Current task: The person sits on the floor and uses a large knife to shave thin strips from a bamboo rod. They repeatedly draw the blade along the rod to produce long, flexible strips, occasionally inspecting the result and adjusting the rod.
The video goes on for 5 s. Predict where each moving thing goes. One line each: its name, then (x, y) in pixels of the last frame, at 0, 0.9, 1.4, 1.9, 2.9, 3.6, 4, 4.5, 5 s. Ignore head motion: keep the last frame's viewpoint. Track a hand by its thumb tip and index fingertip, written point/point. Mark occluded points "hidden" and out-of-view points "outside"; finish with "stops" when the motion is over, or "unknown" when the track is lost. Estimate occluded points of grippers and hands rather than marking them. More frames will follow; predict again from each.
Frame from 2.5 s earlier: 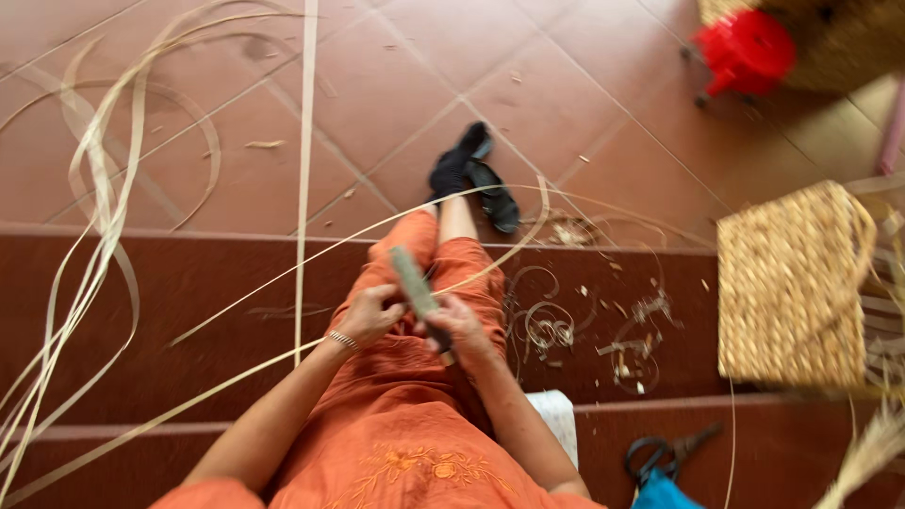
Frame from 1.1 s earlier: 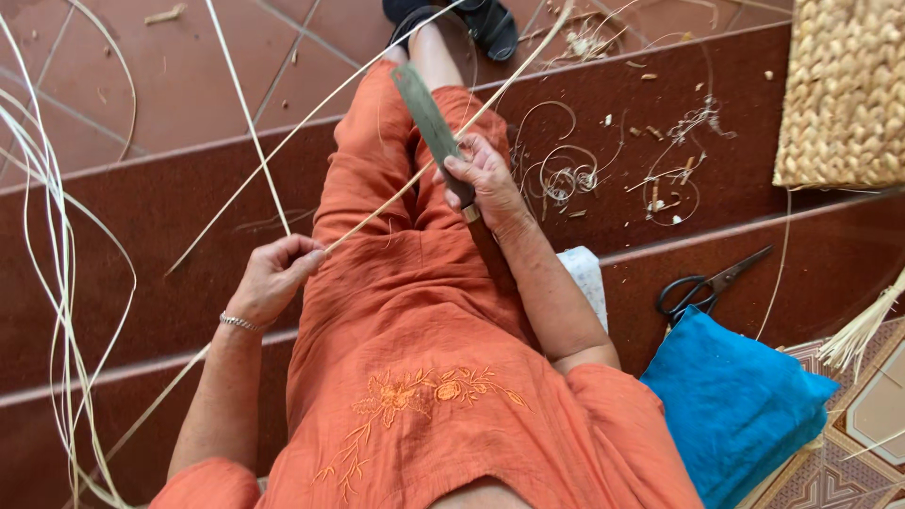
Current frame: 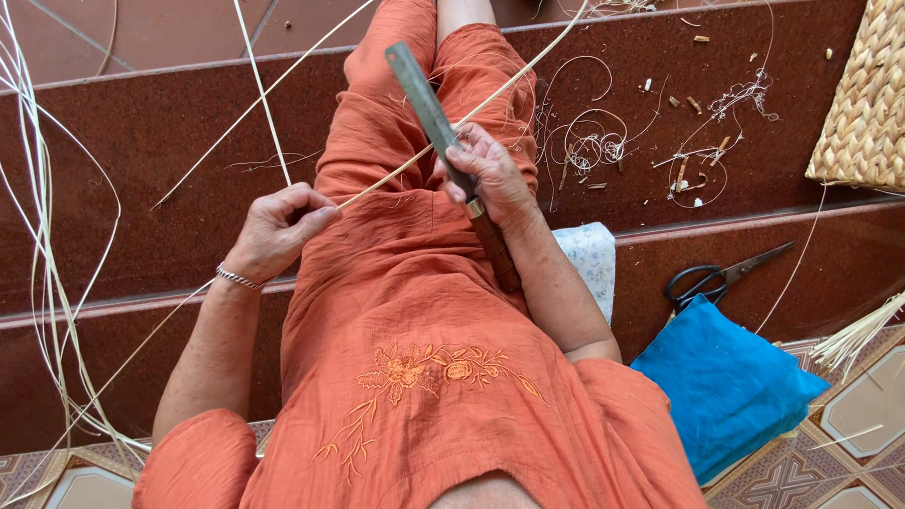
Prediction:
large knife with wooden handle: (452, 160) (436, 167) (456, 164) (502, 141) (461, 161) (543, 147) (608, 153) (491, 165) (527, 156)
long thin bamboo strip: (342, 206) (404, 168) (396, 184) (343, 212) (431, 162) (400, 182) (392, 158) (450, 170) (448, 179)
left hand: (335, 216)/(334, 216) (417, 172)/(417, 165) (390, 194)/(392, 190) (331, 223)/(336, 220) (425, 169)/(425, 164) (393, 189)/(398, 182) (387, 167)/(387, 162) (439, 176)/(440, 171) (440, 185)/(437, 183)
right hand: (454, 148)/(453, 137) (442, 168)/(446, 151) (462, 159)/(464, 142) (506, 140)/(509, 125) (468, 162)/(469, 143) (548, 132)/(550, 122) (619, 123)/(615, 117) (499, 175)/(498, 155) (535, 154)/(530, 145)

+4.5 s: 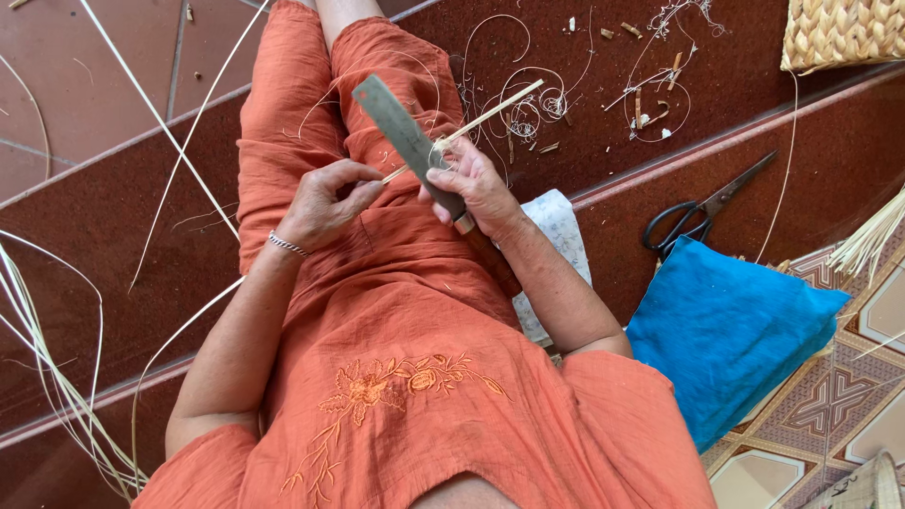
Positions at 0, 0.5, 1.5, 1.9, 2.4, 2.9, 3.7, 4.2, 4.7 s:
large knife with wooden handle: (424, 163) (463, 141) (522, 159) (527, 158) (556, 153) (598, 94) (524, 65) (463, 103) (492, 125)
long thin bamboo strip: (386, 180) (388, 188) (364, 181) (359, 176) (371, 166) (378, 142) (381, 162) (312, 185) (283, 196)
left hand: (379, 188)/(379, 181) (382, 197)/(379, 195) (364, 184)/(358, 179) (353, 173)/(351, 173) (359, 173)/(342, 180) (378, 140)/(375, 146) (382, 165)/(375, 158) (390, 147)/(383, 143) (367, 149)/(357, 142)
right hand: (434, 171)/(431, 149) (468, 137)/(464, 128) (512, 90)/(502, 104) (536, 106)/(497, 112) (557, 115)/(543, 110) (564, 86)/(569, 94) (488, 93)/(480, 93) (465, 106)/(435, 89) (525, 127)/(465, 105)

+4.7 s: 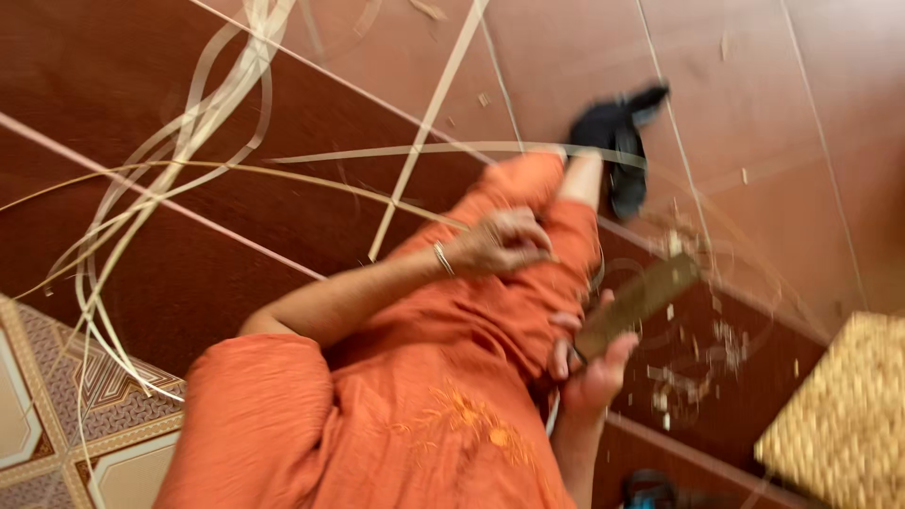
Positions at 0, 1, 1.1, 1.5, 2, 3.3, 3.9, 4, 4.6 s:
large knife with wooden handle: (615, 320) (584, 319) (586, 322) (587, 325) (580, 326) (583, 320) (600, 325) (600, 326) (617, 337)
long thin bamboo strip: (467, 229) (460, 258) (462, 261) (462, 264) (460, 264) (464, 272) (450, 287) (465, 276) (489, 277)
left hand: (547, 260)/(544, 251) (548, 306)/(542, 300) (550, 310)/(544, 304) (547, 313)/(539, 307) (546, 315)/(535, 308) (559, 320)/(545, 306) (559, 322)/(551, 314) (555, 323)/(546, 312) (575, 332)/(568, 319)
right hand: (639, 340)/(606, 294) (605, 355)/(554, 305) (607, 356)/(554, 308) (602, 358)/(555, 313) (598, 362)/(551, 314) (599, 356)/(552, 310) (613, 364)/(559, 314) (612, 365)/(556, 314) (622, 380)/(568, 319)

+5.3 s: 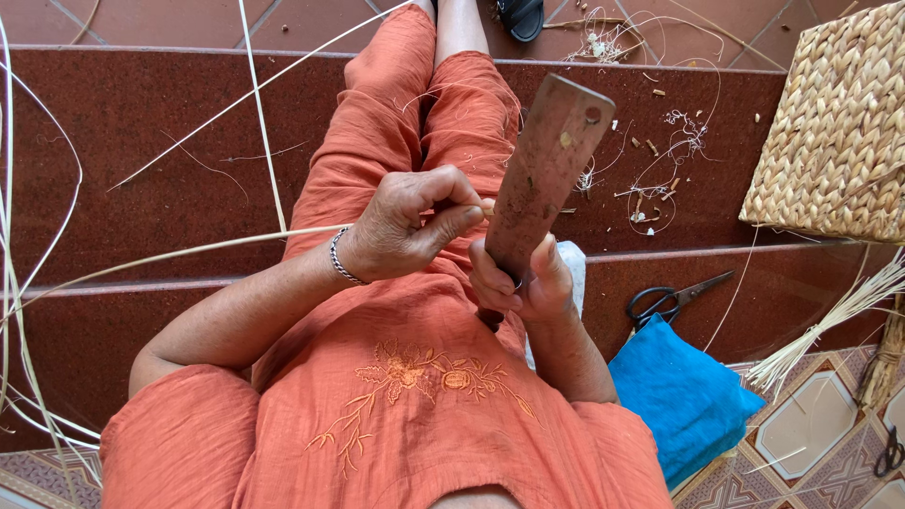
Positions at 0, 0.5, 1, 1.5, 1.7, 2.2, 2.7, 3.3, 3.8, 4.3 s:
large knife with wooden handle: (534, 198) (523, 194) (502, 189) (502, 188) (497, 190) (501, 181) (511, 184) (513, 156) (493, 176) (504, 175)
long thin bamboo strip: (345, 226) (351, 204) (338, 194) (334, 200) (340, 198) (341, 205) (349, 203) (385, 185) (341, 200) (347, 204)
left hand: (483, 217)/(469, 213) (479, 218)/(458, 211) (469, 215)/(448, 210) (463, 206)/(437, 201) (464, 206)/(438, 203) (470, 199)/(455, 192) (470, 201)/(452, 200) (503, 182)/(506, 148) (475, 189)/(495, 183) (467, 190)/(469, 187)
right hand: (560, 238)/(480, 206) (551, 238)/(485, 229) (539, 213)/(470, 220) (536, 209)/(460, 194) (533, 207)/(461, 201) (536, 199)/(471, 190) (541, 199)/(478, 201) (544, 172)/(498, 190) (521, 169)/(494, 208) (532, 163)/(493, 177)

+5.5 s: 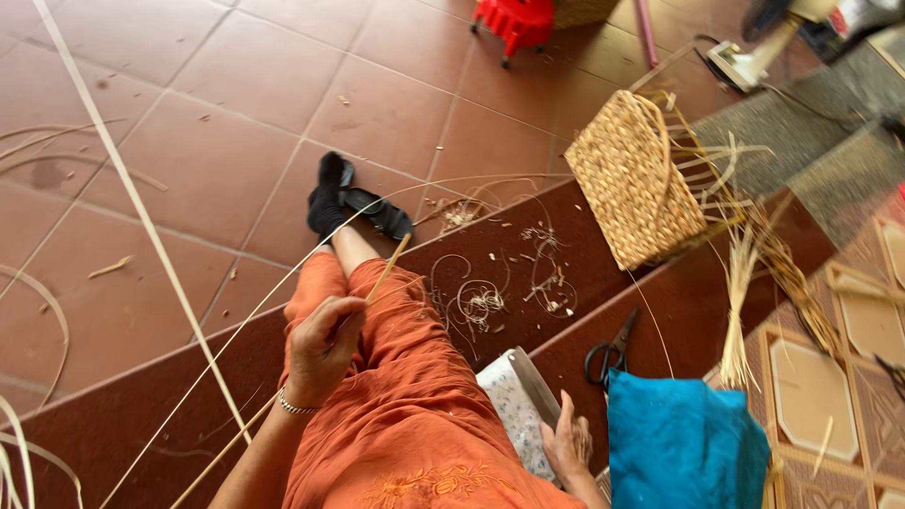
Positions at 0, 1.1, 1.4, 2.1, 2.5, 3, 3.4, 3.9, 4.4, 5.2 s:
large knife with wooden handle: (544, 400) hidden hidden hidden hidden (530, 378) stops
long thin bamboo strip: (365, 303) (356, 462) (356, 486) (348, 385) (343, 366) (363, 363) (342, 350) (338, 342) (345, 337) (366, 325)
left hand: (362, 313)/(364, 301) (350, 470)/(367, 473) (368, 491)/(343, 473) (349, 402)/(297, 433) (339, 383)/(305, 402) (355, 380)/(314, 402) (337, 364)/(314, 394) (328, 354)/(305, 374) (341, 345)/(331, 355) (365, 328)/(349, 346)
right hand: (538, 420)/(565, 380) (360, 489)/(337, 433) (365, 485)/(357, 455) (376, 252)/(381, 268) (399, 222)/(389, 240) (366, 348)/(357, 357) (364, 306)/(359, 322) (375, 277)/(371, 288) (392, 261)/(390, 271) (371, 319)/(362, 329)

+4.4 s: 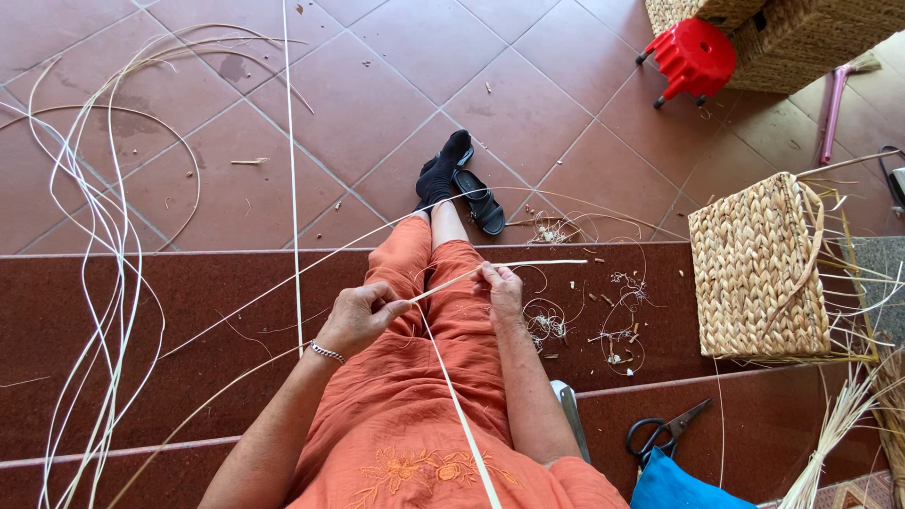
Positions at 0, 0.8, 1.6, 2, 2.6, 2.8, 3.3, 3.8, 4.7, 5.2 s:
long thin bamboo strip: (414, 300) (436, 297) (413, 280) (413, 267) (476, 347) (497, 494) (474, 478) (431, 365) (432, 325) (416, 324)
left hand: (410, 305)/(397, 310) (436, 300)/(414, 310) (423, 277)/(406, 277) (424, 263)/(403, 266) (451, 349)/(427, 341) (361, 464)/(359, 459) (335, 492)/(321, 457) (437, 371)/(362, 386) (433, 344)/(378, 338) (389, 333)/(361, 336)
right hand: (482, 249)/(475, 257) (442, 294)/(431, 299) (456, 256)/(449, 261) (447, 244)/(437, 246) (503, 328)/(491, 344) (519, 468)/(486, 469) (490, 452)/(457, 449) (512, 258)/(495, 259) (471, 333)/(442, 329) (474, 308)/(460, 304)

